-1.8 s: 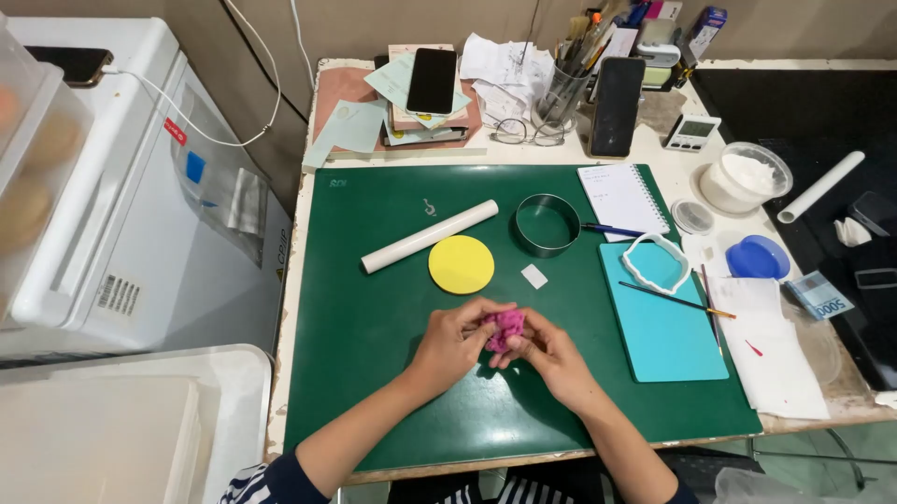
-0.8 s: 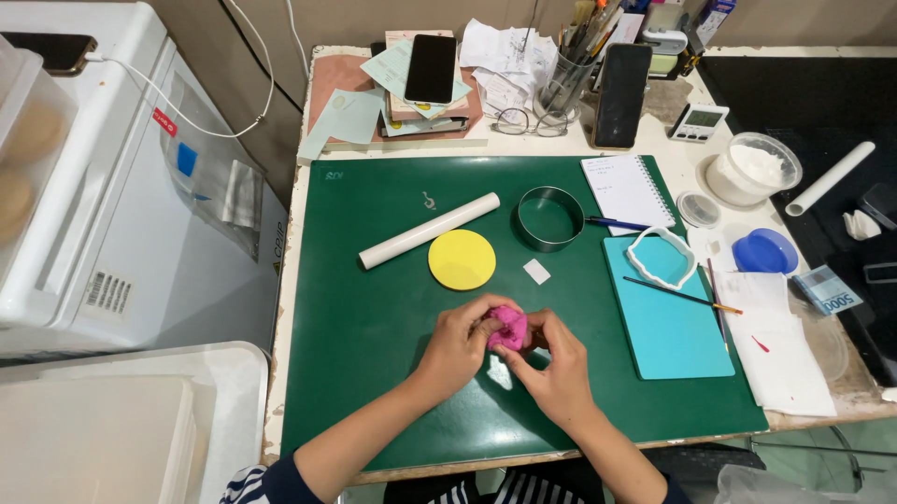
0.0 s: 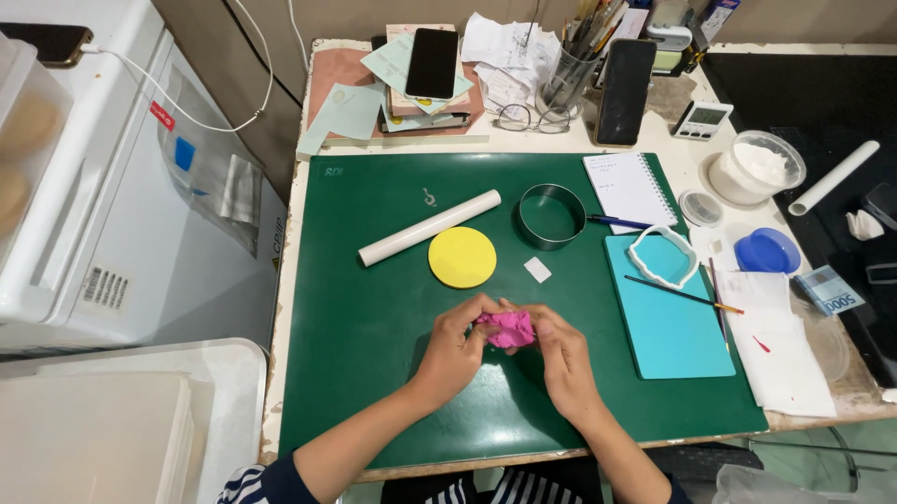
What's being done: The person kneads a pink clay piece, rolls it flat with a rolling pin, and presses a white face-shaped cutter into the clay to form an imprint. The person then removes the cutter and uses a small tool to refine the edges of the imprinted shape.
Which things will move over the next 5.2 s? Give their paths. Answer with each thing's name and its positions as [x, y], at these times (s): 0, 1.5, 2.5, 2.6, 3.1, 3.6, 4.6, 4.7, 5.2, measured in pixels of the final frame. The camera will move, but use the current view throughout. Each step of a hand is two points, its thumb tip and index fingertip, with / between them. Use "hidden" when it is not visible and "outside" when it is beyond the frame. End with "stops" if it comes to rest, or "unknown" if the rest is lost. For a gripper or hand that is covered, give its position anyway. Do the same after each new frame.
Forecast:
pink clay piece: [509, 329] [539, 336] [534, 325] [536, 327] [506, 314] [534, 326] [526, 334] [521, 331] [550, 346]
left hand: [498, 318]/[504, 326] [521, 334]/[533, 335] [507, 334]/[536, 301] [518, 339]/[537, 304] [500, 322]/[501, 303] [529, 366]/[538, 308] [532, 343]/[523, 322] [529, 336]/[521, 320] [529, 336]/[541, 329]
right hand: [540, 319]/[500, 318] [516, 343]/[533, 339] [528, 327]/[530, 311] [535, 321]/[531, 310] [528, 334]/[526, 282] [529, 326]/[534, 316] [529, 328]/[504, 317] [526, 329]/[500, 311] [523, 320]/[522, 295]

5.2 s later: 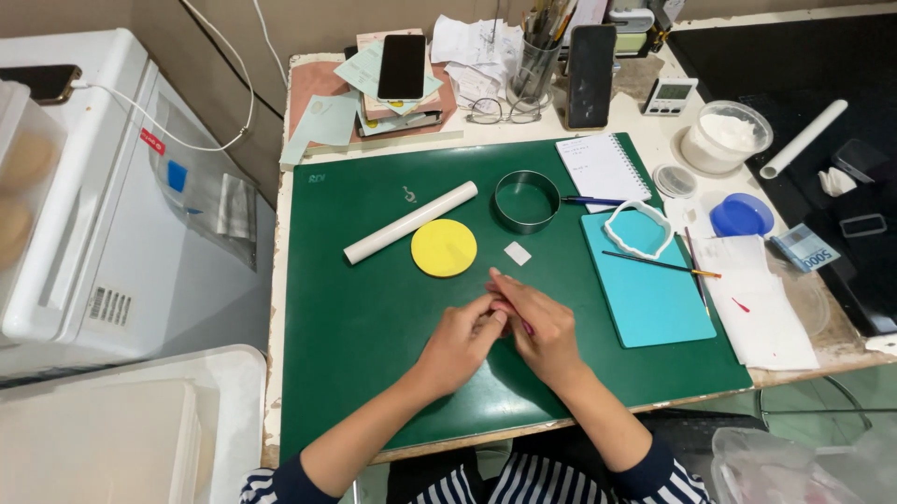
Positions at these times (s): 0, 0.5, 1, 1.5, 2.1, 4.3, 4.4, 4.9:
pink clay piece: [523, 323] [542, 369] [489, 422] [480, 422] [534, 416] [515, 445] [537, 447] [541, 452]
left hand: [504, 316]/[516, 309] [467, 340]/[489, 289] [462, 388]/[470, 328] [427, 377]/[405, 299] [429, 397]/[425, 327] [453, 394]/[487, 310] [473, 409]/[506, 324] [486, 416]/[496, 318]
right hand: [494, 300]/[490, 276] [562, 330]/[534, 363] [497, 400]/[472, 327] [510, 460]/[484, 348] [541, 368]/[497, 379] [525, 492]/[545, 362] [560, 463]/[578, 338] [586, 413]/[566, 332]

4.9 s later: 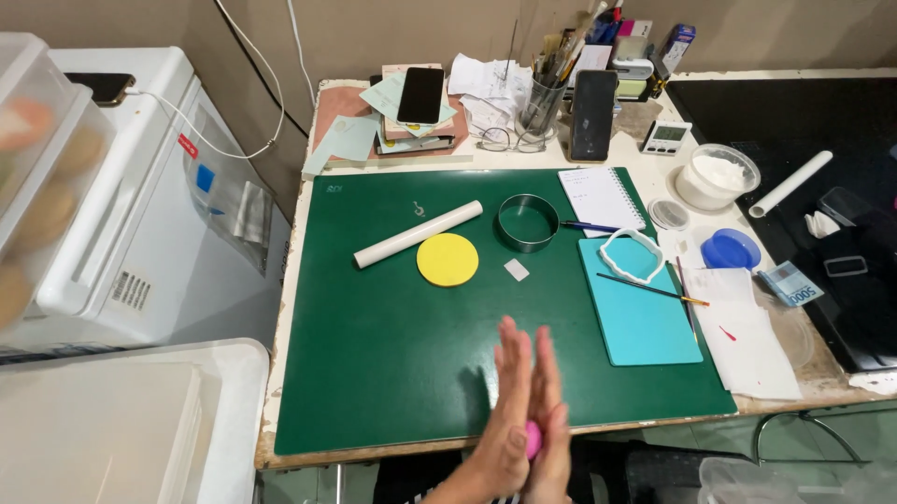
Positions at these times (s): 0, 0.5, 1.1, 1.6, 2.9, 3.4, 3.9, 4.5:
pink clay piece: [531, 438] [519, 438] [511, 444] [501, 451] [504, 438] [539, 421] [515, 445] hidden
left hand: [482, 395]/[497, 313] [504, 407]/[483, 310] [484, 452]/[479, 376] [457, 440]/[449, 345] [498, 401]/[494, 300] [512, 403]/[517, 317] [509, 390]/[506, 306] [403, 244]/[398, 223]
right hand: [575, 403]/[561, 334] [571, 449]/[540, 355] [543, 383]/[516, 411] [516, 466]/[494, 380] [545, 429]/[544, 383] [576, 423]/[594, 331] [531, 448]/[546, 361] [448, 350]/[453, 338]

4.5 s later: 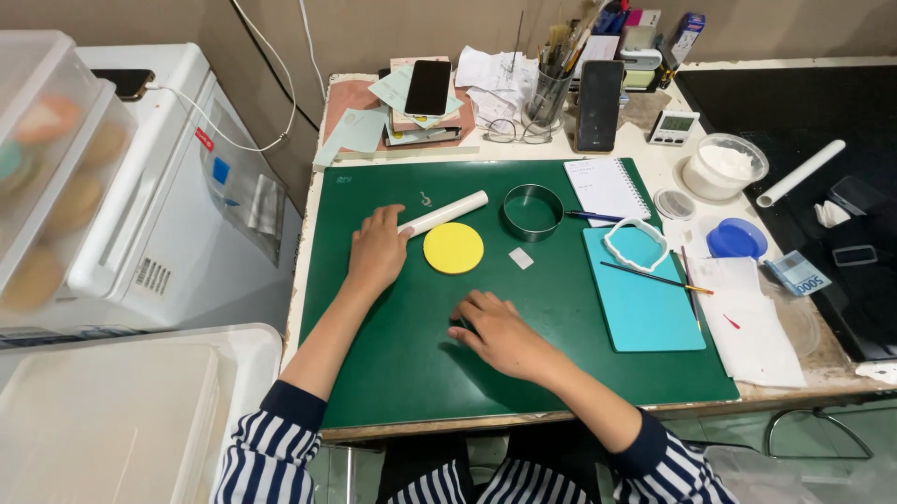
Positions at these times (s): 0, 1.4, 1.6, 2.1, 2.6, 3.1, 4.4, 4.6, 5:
pink clay piece: hidden [491, 330] [491, 330] [491, 330] [491, 330] [485, 333] [465, 309] stops
white rolling pin: [425, 223] [478, 330] [477, 315] [472, 308] [473, 319] [485, 381] [458, 299] [457, 318] [456, 294]
left hand: [409, 233]/[404, 213] [461, 339]/[458, 300] [459, 313]/[457, 271] [449, 296]/[449, 257] [451, 316]/[448, 280] [441, 388]/[453, 371] [437, 281]/[445, 237] [435, 315]/[441, 273] [432, 274]/[428, 230]
right hand: [451, 334]/[456, 324] [512, 300]/[513, 306] [508, 283]/[500, 259] [496, 275]/[491, 238] [491, 293]/[483, 255] [480, 319]/[479, 309] [482, 267]/[479, 233] [480, 302]/[477, 262] [476, 254]/[470, 217]

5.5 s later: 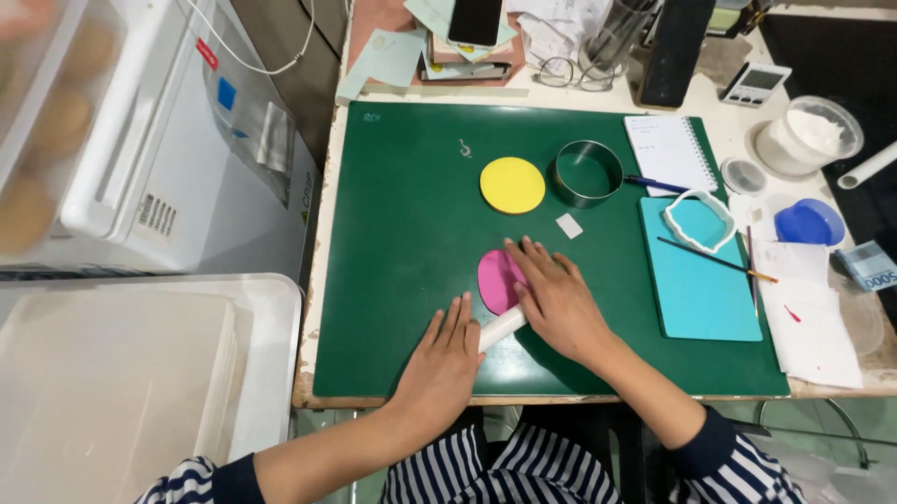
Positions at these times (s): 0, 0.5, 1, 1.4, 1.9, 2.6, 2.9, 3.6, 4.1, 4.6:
pink clay piece: [506, 283] [486, 305] stops
white rolling pin: [503, 326] [527, 398] [495, 316] [493, 317] [489, 311] [490, 303] [497, 327] [483, 264] [499, 326] [512, 332]
left hand: [481, 352]/[474, 321] [454, 403]/[474, 384] [488, 336]/[464, 272] [472, 311]/[452, 267] [462, 296]/[448, 244] [454, 288]/[442, 244] [463, 334]/[451, 285] [446, 227]/[445, 170] [461, 340]/[453, 294] [481, 325]/[461, 271]
right hand: [518, 285]/[507, 244] [510, 292]/[518, 287] [516, 279]/[499, 247] [508, 278]/[488, 238] [504, 273]/[491, 233] [500, 269]/[500, 224] [509, 319]/[506, 274] [495, 214]/[487, 172] [512, 326]/[502, 285] [535, 334]/[510, 311]

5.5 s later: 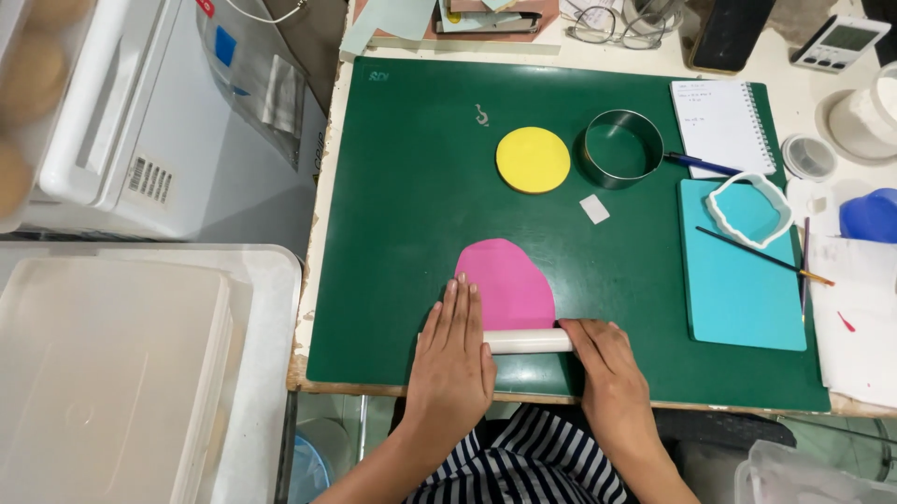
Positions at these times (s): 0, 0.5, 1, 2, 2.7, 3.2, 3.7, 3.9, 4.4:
white rolling pin: [526, 340] [532, 313] [532, 258] [522, 291] [527, 236] [528, 283] [518, 330] [516, 345] [514, 283]
left hand: [485, 342]/[477, 288] [503, 275]/[483, 218] [514, 183]/[500, 118] [498, 265]/[486, 203] [503, 144]/[517, 78] [523, 189]/[503, 125] [477, 260]/[472, 206] [464, 287]/[462, 233] [478, 262]/[453, 212]
right hand: [594, 354]/[565, 322] [562, 296]/[566, 259] [579, 206]/[577, 165] [540, 278]/[536, 244] [566, 190]/[569, 185] [540, 297]/[522, 264] [546, 353]/[514, 313] [549, 372]/[513, 329] [522, 289]/[497, 272]

